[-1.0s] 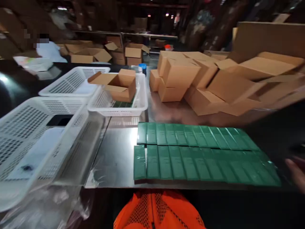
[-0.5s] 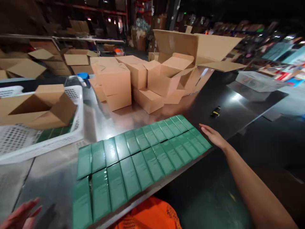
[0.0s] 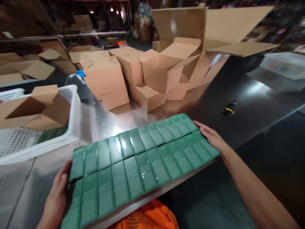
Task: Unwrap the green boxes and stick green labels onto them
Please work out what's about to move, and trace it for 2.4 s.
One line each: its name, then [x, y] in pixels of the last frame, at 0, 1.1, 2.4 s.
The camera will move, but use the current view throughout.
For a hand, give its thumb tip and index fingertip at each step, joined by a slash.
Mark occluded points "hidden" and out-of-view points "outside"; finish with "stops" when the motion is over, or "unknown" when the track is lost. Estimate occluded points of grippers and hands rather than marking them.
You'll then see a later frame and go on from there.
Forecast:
two rows of green boxes: [141, 156] [126, 165] [110, 170]
right hand: [199, 127]/[193, 122] [151, 203]/[138, 156] [178, 187]/[168, 144]

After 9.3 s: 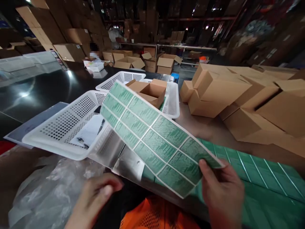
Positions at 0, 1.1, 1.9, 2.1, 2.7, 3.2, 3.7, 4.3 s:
sheet of green labels: [155, 137] [134, 173] [131, 175] [129, 180] [124, 178] [116, 204] [122, 213] [126, 210]
green label: hidden hidden hidden hidden [130, 204] [151, 165] stops
left hand: [107, 183]/[116, 182] [123, 162]/[121, 159] [116, 167]/[112, 164] [116, 167]/[113, 164] [112, 161]/[111, 164] [141, 168]/[136, 179] [146, 171]/[139, 182] [147, 170]/[139, 178]
right hand: [199, 159]/[203, 164] [152, 162]/[156, 157] [151, 166]/[153, 175] [147, 170]/[153, 180] [140, 216]/[136, 221] [157, 157]/[159, 159] [153, 156]/[155, 159] [152, 157]/[155, 161]

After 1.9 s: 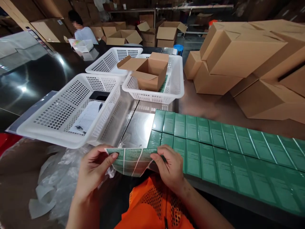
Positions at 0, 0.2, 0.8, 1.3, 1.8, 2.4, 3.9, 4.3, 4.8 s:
sheet of green labels: [132, 161] [130, 166] [126, 162] [120, 187] [127, 193] [130, 191] [140, 165] [136, 157] [144, 182]
green label: hidden hidden [133, 187] [153, 150] [153, 149] [153, 149] [156, 144] stops
green label: hidden hidden hidden hidden hidden hidden hidden [140, 168] [173, 150]
left hand: [116, 154]/[112, 152] [116, 154]/[112, 151] [113, 148]/[112, 151] [143, 153]/[139, 163] [149, 155]/[143, 165] [150, 154]/[142, 162] [137, 155]/[136, 157] [134, 147]/[130, 146] [148, 152]/[147, 160]
right hand: [153, 151]/[155, 160] [149, 156]/[155, 165] [144, 197]/[140, 202] [159, 142]/[161, 143] [155, 140]/[157, 143] [155, 141]/[158, 144] [152, 156]/[149, 151] [146, 174]/[143, 178] [179, 146]/[180, 147]

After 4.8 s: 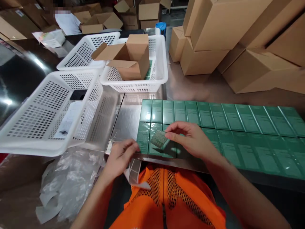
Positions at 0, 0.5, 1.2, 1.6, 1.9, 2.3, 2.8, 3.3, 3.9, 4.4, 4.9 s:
sheet of green labels: [134, 174] [141, 181] [145, 178] [137, 171] [134, 154] [131, 150] [126, 152] [123, 152] [117, 155] [120, 150] [121, 147]
green label: hidden hidden hidden hidden hidden hidden hidden [120, 190] [148, 112] [147, 113] [147, 115]
left hand: [136, 145]/[137, 152] [151, 149]/[144, 159] [151, 147]/[145, 157] [126, 135]/[126, 143] [107, 121]/[113, 122] [128, 148]/[124, 149] [117, 149]/[122, 142] [109, 137]/[110, 140] [141, 116]/[139, 123] [144, 116]/[141, 124] [144, 117]/[140, 124]
right hand: [164, 134]/[166, 134] [157, 131]/[159, 133] [156, 132]/[158, 130] [156, 140]/[159, 127] [144, 156]/[148, 141] [135, 147]/[134, 145] [134, 144]/[129, 146] [130, 203]/[130, 201] [148, 104]/[153, 104] [147, 105]/[151, 107] [147, 106]/[151, 108]

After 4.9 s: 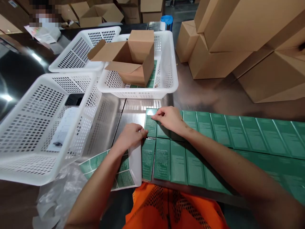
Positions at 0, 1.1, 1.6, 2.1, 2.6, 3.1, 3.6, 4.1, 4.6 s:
sheet of green labels: [122, 169] [126, 175] [130, 186] [131, 191] [101, 203] [130, 194] [139, 179] [141, 176] [135, 189]
green label: hidden hidden hidden hidden [185, 211] [166, 135] [165, 126] stops
right hand: [151, 116]/[156, 120] [148, 177]/[154, 152] [153, 183]/[152, 172] [163, 178]/[157, 179] [199, 200]/[198, 198] [166, 125]/[168, 123] [163, 116]/[166, 117] [162, 117]/[166, 118] [159, 115]/[167, 107]

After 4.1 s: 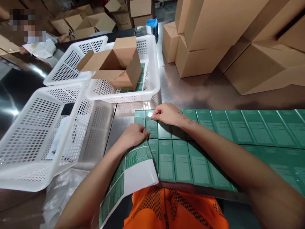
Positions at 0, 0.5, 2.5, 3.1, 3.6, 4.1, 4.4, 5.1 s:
sheet of green labels: [130, 176] [124, 188] hidden outside outside outside outside [139, 210]
green label: hidden hidden outside [170, 177] [167, 167] [167, 167] [167, 167] [164, 162]
left hand: [149, 132]/[145, 139] [143, 133]/[138, 143] unknown
right hand: [151, 118]/[154, 118] [147, 116]/[155, 108] outside [173, 164]/[174, 145] [169, 154]/[171, 145] [171, 152]/[171, 148] [171, 152]/[171, 149] [155, 203]/[160, 172]

